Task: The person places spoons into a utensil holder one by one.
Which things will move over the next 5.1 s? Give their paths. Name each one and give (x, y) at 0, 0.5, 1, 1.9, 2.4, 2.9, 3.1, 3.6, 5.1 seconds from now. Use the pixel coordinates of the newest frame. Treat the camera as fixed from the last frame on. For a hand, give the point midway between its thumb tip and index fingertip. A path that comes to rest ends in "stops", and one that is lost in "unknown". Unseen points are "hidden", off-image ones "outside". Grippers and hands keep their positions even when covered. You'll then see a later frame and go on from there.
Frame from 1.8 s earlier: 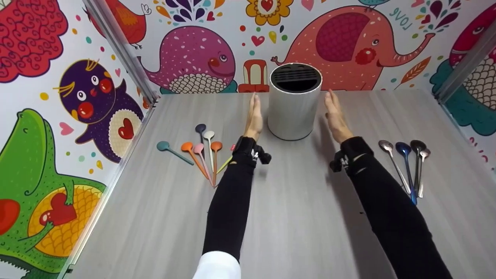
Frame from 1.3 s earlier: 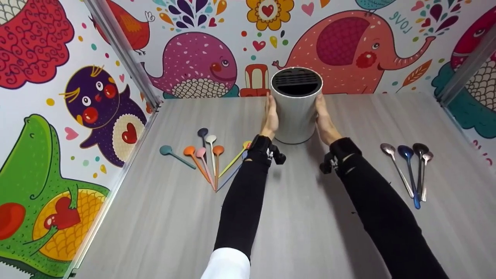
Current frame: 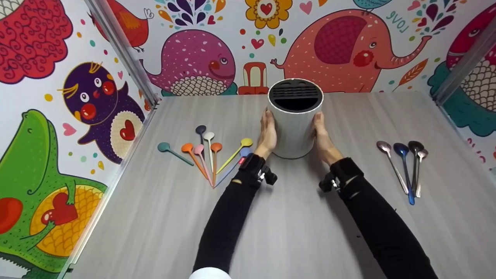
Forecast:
white cylindrical utensil holder: (295, 119) (296, 129) (297, 136) stops
silver metal spoon: (394, 166) (394, 166) (394, 166) (394, 166) (394, 166) (394, 166) (394, 166) (394, 166) (371, 145)
left hand: (267, 113) (266, 124) (266, 133) (269, 131) (270, 116) (274, 110) stops
right hand: (319, 114) (319, 123) (321, 133) (322, 133) (320, 135) (321, 135) (320, 135) (328, 135) (372, 151)

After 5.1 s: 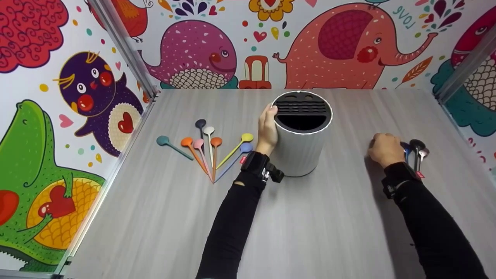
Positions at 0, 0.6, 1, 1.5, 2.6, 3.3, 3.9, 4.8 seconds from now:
silver metal spoon: (375, 144) (357, 143) (360, 155) (352, 149) (355, 112) (346, 96) (325, 118) (331, 111)
right hand: (373, 149) (356, 143) (344, 134) (349, 123) (384, 72) (372, 63) (337, 91) (323, 107)

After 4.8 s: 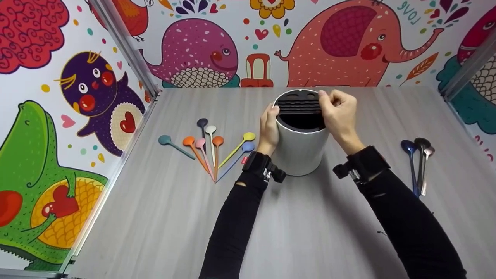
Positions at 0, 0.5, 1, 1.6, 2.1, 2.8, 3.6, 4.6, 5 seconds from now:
silver metal spoon: (334, 110) (337, 107) (331, 109) (297, 121) stops
metallic blue spoon: (413, 168) (413, 168) (413, 168) (413, 168) (413, 168) (413, 168) (409, 168) (391, 165) (382, 163)
right hand: (325, 106) (327, 104) (340, 102) (357, 110) (380, 120) (399, 133) (396, 145) (377, 147) (360, 146)

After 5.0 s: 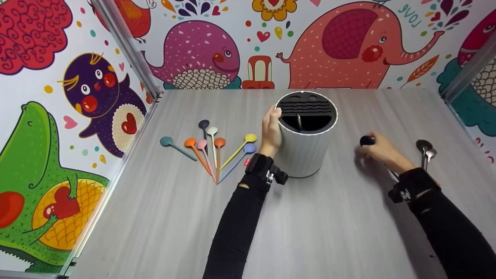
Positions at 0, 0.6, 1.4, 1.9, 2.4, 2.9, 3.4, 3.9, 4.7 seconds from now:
metallic blue spoon: (385, 164) (373, 158) (364, 151) (359, 144) (359, 132) (364, 116) (377, 97) (367, 95) (340, 114)
right hand: (361, 147) (348, 142) (358, 126) (363, 115) (369, 99) (385, 78) (417, 62) (406, 63) (356, 89)

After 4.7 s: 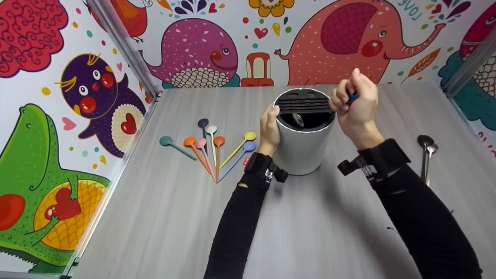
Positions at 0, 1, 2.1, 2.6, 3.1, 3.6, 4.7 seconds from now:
right hand: (354, 85) (335, 98) (342, 98) (356, 97) (377, 106) (388, 107) (411, 122)

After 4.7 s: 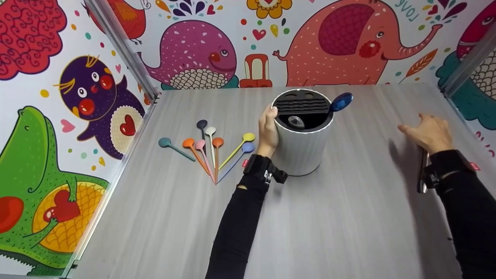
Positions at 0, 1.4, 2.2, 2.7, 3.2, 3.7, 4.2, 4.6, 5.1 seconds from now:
black metal spoon: (422, 164) (412, 164) (393, 160) (378, 157) (367, 149) (365, 143) (363, 156) (362, 145) (362, 132)
right hand: (409, 122) (407, 142) (377, 139) (362, 139) (352, 133) (356, 128) (356, 123) (359, 116) (365, 104)

